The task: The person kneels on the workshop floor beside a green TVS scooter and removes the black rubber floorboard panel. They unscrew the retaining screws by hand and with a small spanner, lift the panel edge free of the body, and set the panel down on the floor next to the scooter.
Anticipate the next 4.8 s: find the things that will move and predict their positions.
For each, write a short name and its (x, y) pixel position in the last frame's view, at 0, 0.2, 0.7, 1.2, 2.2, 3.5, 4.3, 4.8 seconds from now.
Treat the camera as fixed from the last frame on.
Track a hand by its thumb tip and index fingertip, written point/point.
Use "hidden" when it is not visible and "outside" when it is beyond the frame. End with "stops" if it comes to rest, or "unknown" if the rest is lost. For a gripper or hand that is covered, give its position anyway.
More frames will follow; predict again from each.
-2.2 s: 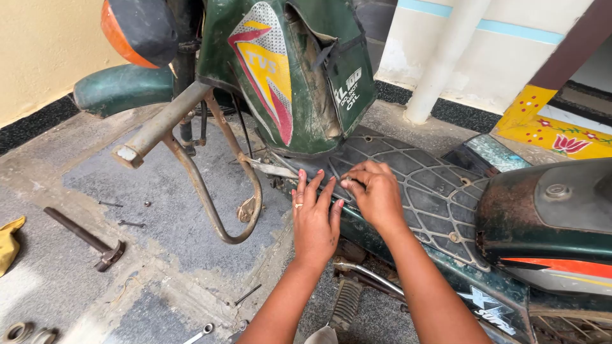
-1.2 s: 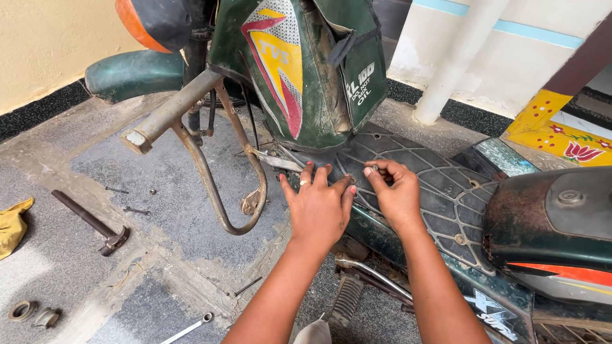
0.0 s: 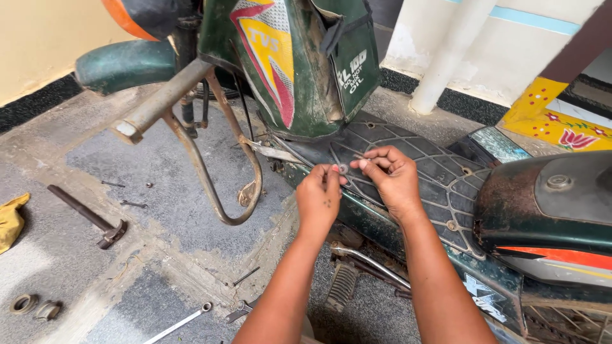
small metal bolt: (361, 161) (350, 168) (359, 163) (351, 168) (359, 168) (343, 168) hidden hidden
black rubber floorboard mat: (427, 176) (427, 176) (427, 176) (427, 176) (427, 176) (427, 176) (418, 175) (414, 174)
left hand: (336, 167)/(339, 174) (335, 166)/(340, 172) (332, 164)/(339, 169) (338, 164)/(341, 170) (346, 172)/(348, 165) (329, 178)/(330, 190) (323, 172)/(335, 185) (323, 169)/(335, 177)
right hand: (363, 162)/(365, 155) (357, 170)/(358, 161) (363, 169)/(364, 159) (358, 172)/(357, 162) (359, 172)/(365, 161) (344, 167)/(350, 160) (344, 170)/(347, 163) (342, 172)/(345, 164)

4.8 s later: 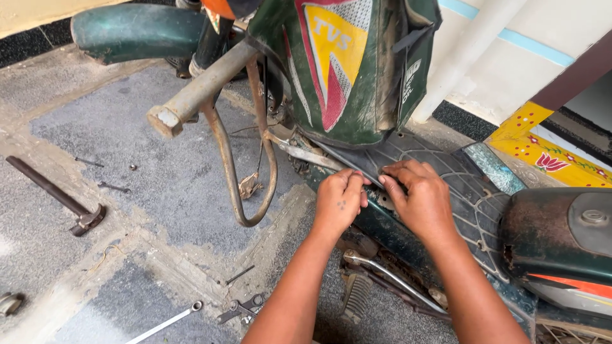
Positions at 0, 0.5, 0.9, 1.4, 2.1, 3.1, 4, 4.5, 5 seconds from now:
black rubber floorboard mat: (453, 191) (452, 186) (451, 185) (453, 185) (451, 180) (449, 175) (451, 170) stops
left hand: (359, 173)/(369, 183) (366, 181)/(363, 180) (355, 181)/(351, 173) (357, 178)/(353, 168) (358, 174)/(355, 170) (359, 172)/(356, 170) (382, 186)/(388, 183) (364, 174)/(371, 171) (374, 178)/(380, 174)
right hand: (383, 180)/(386, 172) (384, 194)/(387, 167) (384, 191)/(387, 168) (384, 193)/(388, 169) (384, 188)/(392, 171) (384, 187)/(392, 166) stops

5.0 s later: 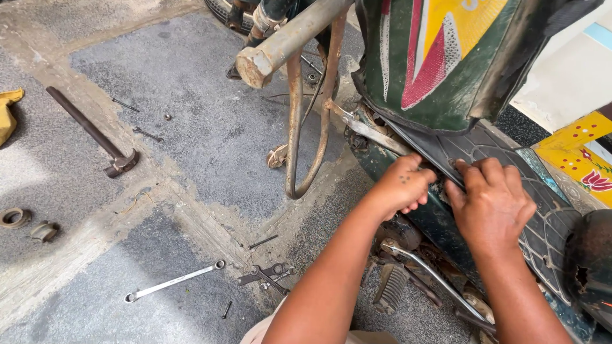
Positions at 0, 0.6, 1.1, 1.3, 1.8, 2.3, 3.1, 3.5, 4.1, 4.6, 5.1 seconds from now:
black rubber floorboard mat: (521, 178) (525, 179) (524, 181) (525, 181) (526, 184) (522, 178) (525, 191) (524, 189) (525, 192) (512, 183) (476, 151)
left hand: (433, 175)/(439, 171) (435, 175)/(432, 182) (428, 168)/(426, 176) (425, 169)/(419, 179) (394, 144)/(394, 146) (410, 159)/(401, 146) (408, 158)/(396, 153) (405, 159)/(395, 153) (407, 161)/(392, 156) (405, 158)/(390, 154) (399, 156)/(388, 155)
right hand: (450, 184)/(461, 163) (447, 186)/(459, 162) (445, 184)/(457, 163) (445, 185)/(457, 164) (444, 183)/(454, 168) (445, 180)/(451, 162) (440, 182)/(452, 172) (441, 183)/(448, 172) (442, 188)/(447, 171) (437, 185)/(452, 168) (440, 185)/(447, 171)

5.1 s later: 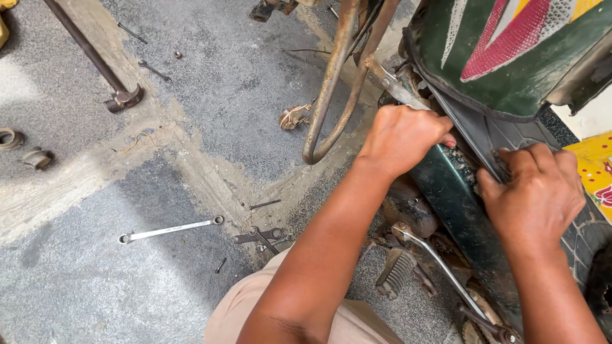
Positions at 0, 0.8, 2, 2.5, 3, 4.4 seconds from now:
black rubber floorboard mat: (545, 143) (533, 144) (567, 176) (569, 175) (578, 185) (538, 135)
left hand: (451, 138)/(437, 135) (452, 142)/(437, 137) (400, 103)/(396, 120) (417, 94)/(410, 116) (417, 92)/(411, 114) (456, 116)/(453, 115)

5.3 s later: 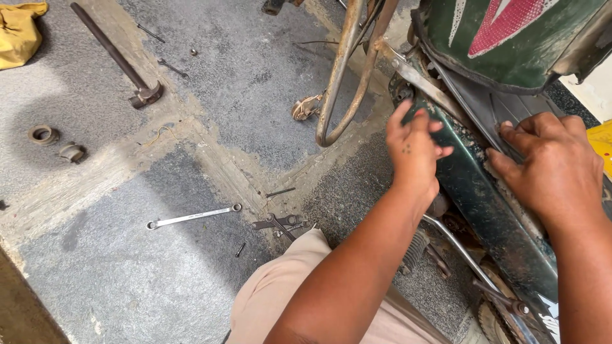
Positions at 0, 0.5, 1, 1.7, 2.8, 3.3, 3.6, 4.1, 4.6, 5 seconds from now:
left hand: (425, 114)/(412, 103) (458, 157)/(411, 148) (466, 159)/(412, 149) (473, 139)/(420, 143) (461, 140)/(437, 97) (454, 134)/(451, 100) (465, 137)/(430, 101) (476, 147)/(400, 131) (470, 147)/(397, 128) (471, 150)/(397, 131)
right hand: (494, 159)/(506, 131) (495, 155)/(510, 129) (495, 154)/(511, 129) (501, 150)/(517, 129) (502, 154)/(516, 129) (506, 156)/(525, 128) (502, 154)/(517, 129) (513, 151)/(526, 126) (502, 151)/(516, 130) (502, 150)/(519, 134)

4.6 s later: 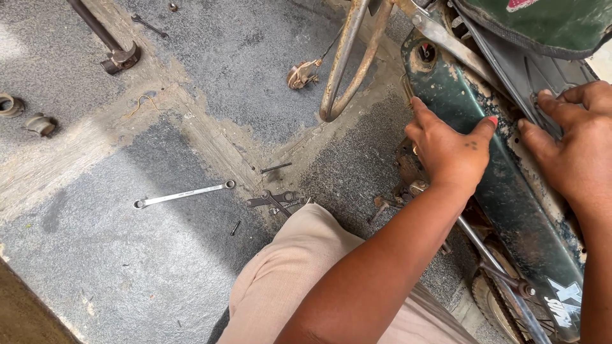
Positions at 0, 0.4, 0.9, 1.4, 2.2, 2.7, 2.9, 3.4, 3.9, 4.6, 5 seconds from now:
small metal bolt: hidden hidden hidden hidden hidden (526, 104) (526, 104) (521, 108) (527, 111) (515, 114) (510, 113)
black rubber floorboard mat: (555, 76) (557, 81) (560, 78) (551, 79) (555, 81) (564, 92) (573, 92) (572, 95) (588, 97) outside outside
long dark green side panel: (509, 186) (509, 190) (511, 188) (506, 188) (495, 182) (495, 182) (495, 182) (495, 182) (503, 193) (516, 196) (513, 198)
left hand: (494, 122)/(409, 101) (495, 126)/(408, 105) (495, 124)/(410, 102) (493, 125)/(406, 102) (481, 66)/(472, 84) (470, 64)/(464, 81) (467, 66)/(462, 82) (469, 65)/(458, 83) (465, 102)/(406, 107) (515, 112)/(405, 112) (506, 115)/(402, 110)
right hand: (527, 127)/(547, 103) (527, 126)/(549, 107) (523, 133)/(546, 109) (521, 119)/(544, 108) (524, 124)/(541, 109) (523, 141)/(546, 114) (521, 141)/(551, 97) (515, 136)/(528, 115) (517, 143)/(531, 117) (514, 116)/(524, 118) (513, 115)/(522, 115)

